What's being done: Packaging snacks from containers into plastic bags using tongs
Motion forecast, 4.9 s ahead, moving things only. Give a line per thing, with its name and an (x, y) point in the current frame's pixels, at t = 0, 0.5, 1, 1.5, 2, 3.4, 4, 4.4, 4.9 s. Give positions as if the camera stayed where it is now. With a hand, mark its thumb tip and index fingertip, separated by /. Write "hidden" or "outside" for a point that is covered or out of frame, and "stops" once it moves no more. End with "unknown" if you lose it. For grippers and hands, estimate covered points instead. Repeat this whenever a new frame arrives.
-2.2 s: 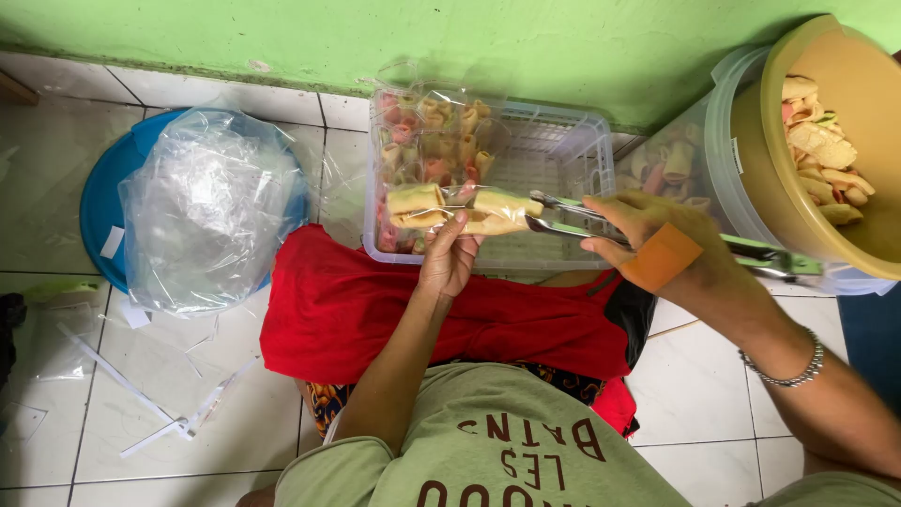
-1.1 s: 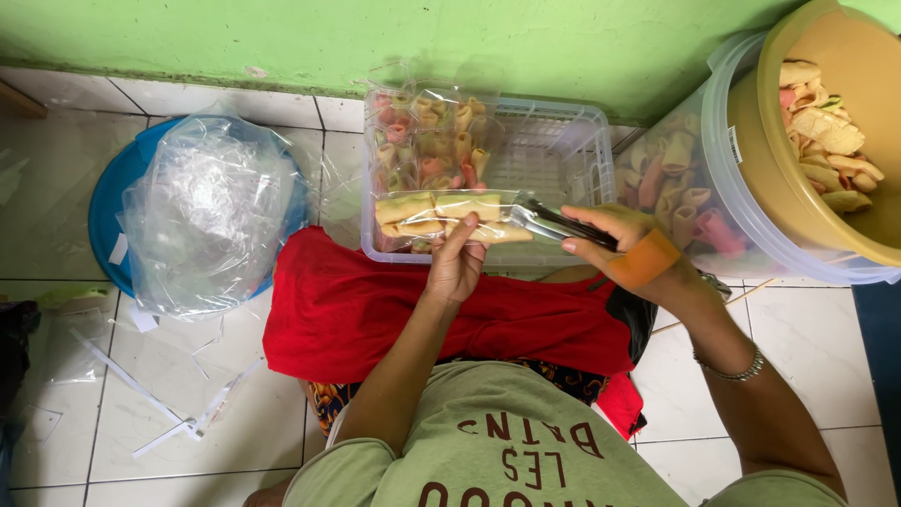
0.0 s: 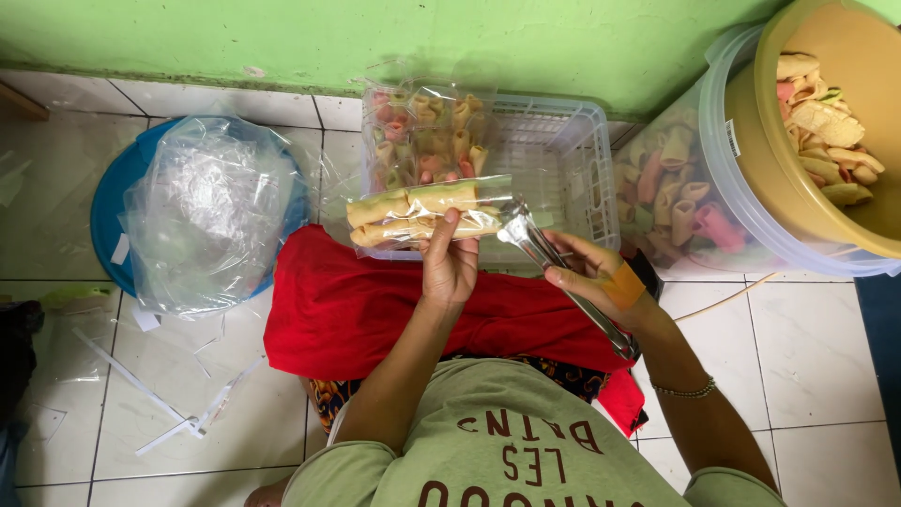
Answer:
metal tongs: (570, 279) (598, 236) (705, 200) (563, 195) (558, 194) (585, 200) (558, 225) (563, 224) (580, 250)
clear bag of yellow rolled snacks: (427, 213) (462, 206) (581, 161) (477, 189) (477, 191) (480, 186) stops
left hand: (451, 200)/(434, 180) (479, 225)/(471, 199) (531, 310)/(547, 285) (516, 293)/(526, 270) (515, 292)/(526, 270) (509, 285)/(518, 265) (509, 286)/(517, 267) (508, 285)/(519, 272) (314, 210)/(314, 199)
right hand: (547, 271)/(545, 235) (584, 239)/(586, 210) (680, 206)/(674, 174) (522, 187)/(521, 170) (520, 185)/(517, 169) (561, 200)/(575, 183) (519, 217)/(527, 199) (523, 218)/(532, 199) (546, 247)/(559, 217)

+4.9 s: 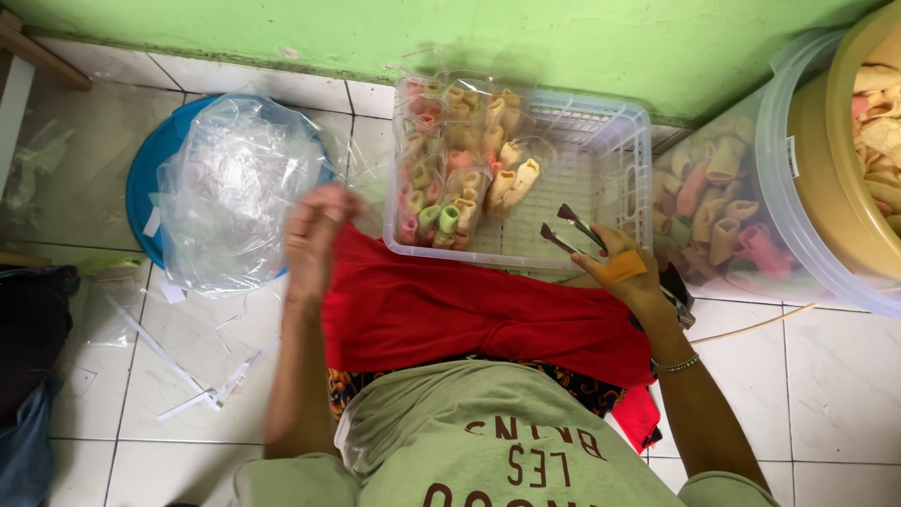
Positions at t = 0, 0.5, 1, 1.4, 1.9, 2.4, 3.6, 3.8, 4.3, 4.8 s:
metal tongs: (612, 263) (609, 263) (612, 249) (602, 260) (569, 299) (626, 267) (679, 288) (692, 280) (611, 300) (550, 276)
clear plastic bag: hidden hidden (255, 212) (353, 194) (497, 245) (507, 294) (484, 306) (481, 313) (474, 313) (484, 180)
left hand: (342, 206)/(343, 195) (271, 227)/(265, 209) (236, 187)/(229, 190) (321, 166)/(321, 153) (461, 193)/(464, 200) (524, 243)/(528, 235) (525, 285)/(526, 284) (526, 296)/(528, 293) (538, 313)/(518, 318) (452, 241)/(487, 145)
right hand: (577, 257)/(593, 226) (573, 256)/(591, 224) (590, 240)/(601, 221) (596, 235)/(600, 217) (525, 286)/(532, 259) (585, 267)/(595, 228) (628, 281)/(618, 253) (624, 283)/(611, 257) (552, 308)/(540, 282) (544, 257)/(536, 231)

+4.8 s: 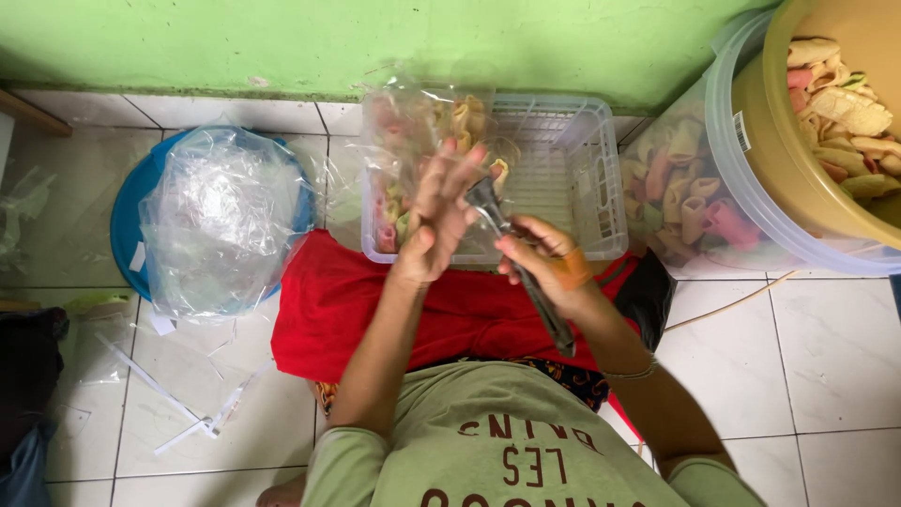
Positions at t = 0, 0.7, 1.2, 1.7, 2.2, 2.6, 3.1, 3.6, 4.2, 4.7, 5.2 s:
metal tongs: (521, 265) (501, 270) (545, 321) (728, 198) outside outside (870, 128) (848, 132) (614, 210) (523, 241) (525, 234)
clear plastic bag: (443, 176) (420, 154) (402, 199) (385, 200) (390, 197) (385, 195) (381, 196) (383, 196) (427, 194) (399, 194) (404, 200)
orange-pink rolled snack: hidden hidden hidden hidden hidden hidden hidden (795, 107) (547, 162) (461, 204) (467, 192)
left hand: (415, 235)/(443, 143) (445, 176)/(445, 143) (361, 179)/(377, 157) (351, 179)/(364, 160) (361, 184)/(370, 167) (358, 185)/(368, 165) (349, 186)/(358, 168) (355, 187)/(363, 168) (404, 175)/(413, 169) (397, 184)/(410, 170) (382, 186)/(397, 171)
right hand: (512, 246)/(503, 223) (489, 248)/(495, 214) (558, 305)/(535, 279) (712, 221)/(706, 219) (848, 113)/outside (861, 98)/(867, 99) (834, 131)/(871, 164) (825, 116)/(837, 148) (602, 228)/(603, 186) (511, 253)/(512, 207) (518, 249)/(520, 199)

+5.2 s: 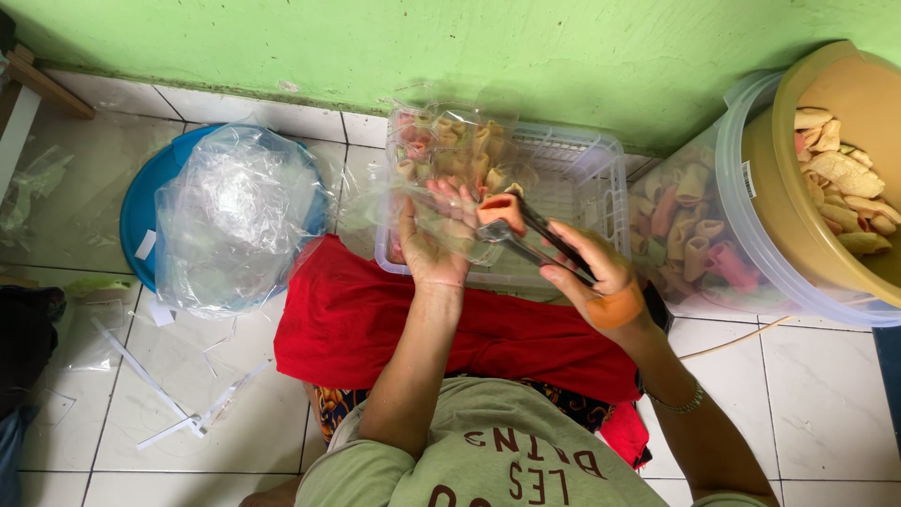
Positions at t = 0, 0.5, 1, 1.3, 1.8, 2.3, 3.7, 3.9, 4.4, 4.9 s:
metal tongs: (552, 256) (576, 279) (588, 288) (573, 268) (548, 251) (551, 245) outside outside outside (767, 280)
clear plastic bag: (429, 214) (401, 208) (413, 195) (415, 198) (421, 206) (460, 203) (452, 225) (452, 221) (459, 215) (478, 216)
orange-pink rolled snack: (500, 213) (504, 240) (502, 257) (485, 229) (435, 213) (437, 187) (414, 204) (418, 201) (419, 196) (431, 198)
pale yellow rolled snack: hidden hidden hidden hidden hidden hidden (812, 115) (812, 115) (845, 90) (599, 254)
left hand: (411, 199)/(425, 186) (397, 204)/(395, 162) (417, 203)/(411, 161) (427, 200)/(433, 167) (411, 198)/(421, 171) (474, 206)/(487, 190) (415, 191)/(417, 166) (416, 192)/(415, 167) (418, 191)/(416, 163) (434, 192)/(443, 180)
right hand: (543, 270)/(550, 224) (563, 285)/(561, 251) (562, 293)/(556, 257) (536, 268)/(534, 228) (531, 259)/(525, 229) (532, 247)/(530, 215) (841, 188)/(895, 192) (854, 173)/(892, 140) (852, 144)/(892, 144) (681, 295)/(672, 250)

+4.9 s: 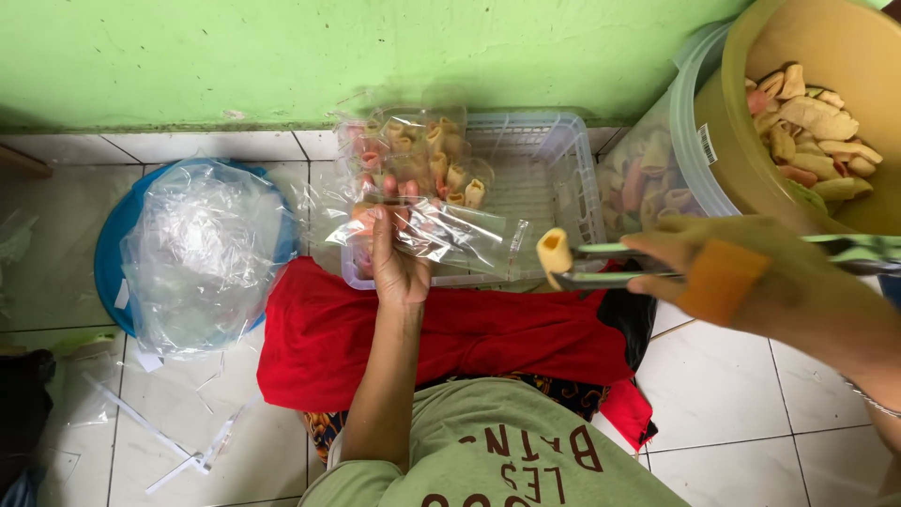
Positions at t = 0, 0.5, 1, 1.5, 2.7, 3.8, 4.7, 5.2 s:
metal tongs: (725, 261) (654, 234) (649, 222) (645, 176) (649, 229) (702, 238) (692, 270) (655, 265)
clear plastic bag: (429, 230) (419, 231) (430, 232) (420, 223) (414, 221) (402, 218) (407, 229) (393, 224)
orange-pink rolled snack: (377, 218) (419, 237) (406, 222) (399, 229) (373, 227) (351, 220) (367, 230) (377, 227)
pale yellow rolled snack: (555, 252) (510, 258) (503, 249) (515, 224) (483, 238) (558, 192) (530, 232) (497, 245)
left hand: (380, 212)/(388, 198) (413, 215)/(404, 196) (404, 222)/(408, 196) (424, 221)/(409, 211) (386, 212)/(390, 206) (373, 211)/(369, 199) (395, 222)/(365, 195) (404, 223)/(375, 190)
right hand: (640, 286)/(629, 238) (565, 274)/(602, 255) (550, 264)/(586, 245) (569, 229)/(582, 216) (585, 240)/(599, 207) (641, 244)/(645, 206) (606, 272)/(615, 236) (578, 276)/(579, 236)

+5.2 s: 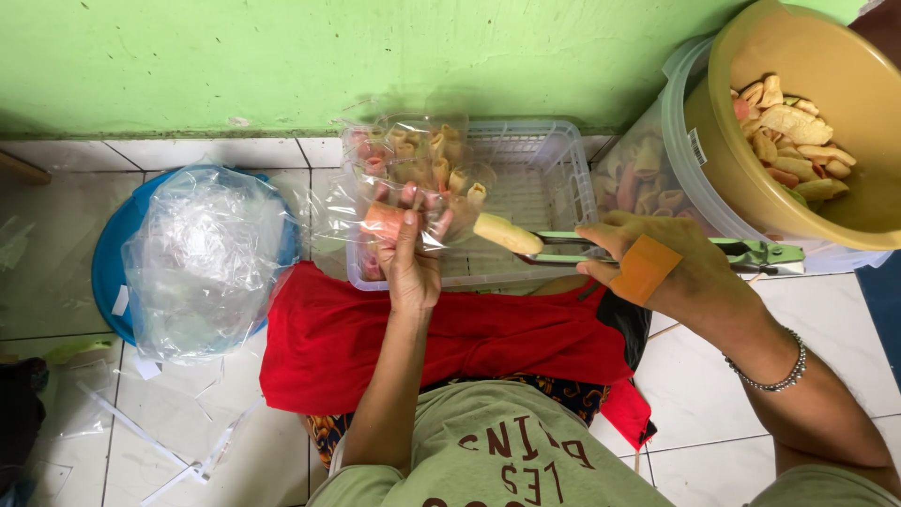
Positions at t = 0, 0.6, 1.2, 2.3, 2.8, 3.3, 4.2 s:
metal tongs: (659, 252) (631, 254) (593, 247) (566, 243) (573, 243) (565, 239) (577, 240)
clear plastic bag: (401, 218) (417, 225) (423, 222) (417, 227) (415, 220) (417, 221) (416, 213)
orange-pink rolled snack: (386, 221) (407, 225) (390, 222) (373, 233) (376, 222) (383, 226) (379, 218)
pale yellow rolled snack: (507, 234) (483, 232) (452, 216) (433, 216) (441, 214) (436, 210) (442, 204)
left hand: (413, 216)/(384, 186) (437, 220)/(403, 189) (423, 224)/(424, 219) (389, 220)/(391, 204) (387, 212)/(382, 207) (399, 213)/(391, 202) (376, 213)/(382, 206)
right hand: (584, 265)/(584, 227) (559, 270)/(559, 235) (537, 258)/(535, 218) (519, 253)/(514, 211) (528, 250)/(519, 213) (521, 248)/(513, 211) (528, 243)/(521, 209)

